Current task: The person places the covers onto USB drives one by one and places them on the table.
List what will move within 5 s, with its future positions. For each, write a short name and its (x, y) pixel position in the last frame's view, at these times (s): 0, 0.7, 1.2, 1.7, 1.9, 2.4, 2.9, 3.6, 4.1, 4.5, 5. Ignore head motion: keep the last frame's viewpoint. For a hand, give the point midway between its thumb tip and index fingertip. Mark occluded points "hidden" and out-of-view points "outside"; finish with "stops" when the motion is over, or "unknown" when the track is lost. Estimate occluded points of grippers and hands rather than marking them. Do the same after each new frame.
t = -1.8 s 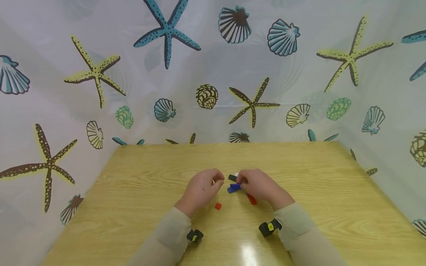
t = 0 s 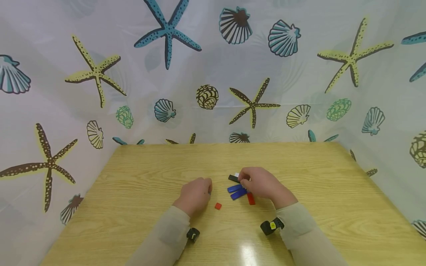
teal USB cap: hidden (213, 183) (215, 183) (217, 183) (218, 183) (220, 183) (221, 182) (227, 181) (229, 183) (228, 183) (231, 177)
teal USB drive: hidden (246, 186) (249, 183) (251, 185) (251, 185) (253, 186) (242, 181) (235, 182) (234, 183) (234, 183) (237, 178)
left hand: (210, 190) (216, 182) (217, 180) (219, 182) (220, 182) (222, 182) (224, 180) (229, 180) (230, 182) (231, 183) (229, 178)
right hand: (241, 180) (243, 178) (248, 182) (251, 183) (253, 184) (254, 184) (243, 180) (236, 182) (234, 183) (234, 181) (239, 175)

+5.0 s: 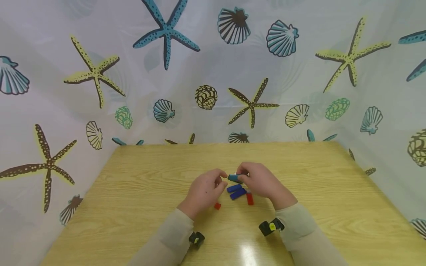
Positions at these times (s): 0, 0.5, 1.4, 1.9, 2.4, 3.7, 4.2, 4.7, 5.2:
teal USB cap: (230, 177) (237, 179) (240, 183) stops
teal USB drive: (236, 178) (243, 179) (246, 182) (246, 182) (246, 182) (246, 182) (246, 182) (246, 182) hidden
red USB cap: (217, 206) (217, 206) (217, 206) (218, 206) (219, 206) (221, 188) (222, 186) stops
red USB drive: (250, 199) (250, 199) (250, 199) (250, 199) (250, 199) (251, 201) (253, 199) (252, 195) (245, 182)
left hand: (228, 178) (226, 180) (225, 184) (222, 199) (219, 204) (225, 188) stops
right hand: (239, 175) (244, 175) (245, 175) (245, 174) (244, 175) (248, 192) (254, 196) (255, 194) (246, 185)

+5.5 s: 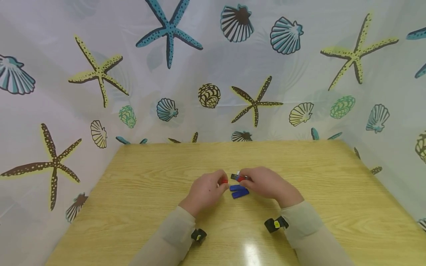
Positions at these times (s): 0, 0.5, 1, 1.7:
red USB drive: (242, 179) (237, 182) stops

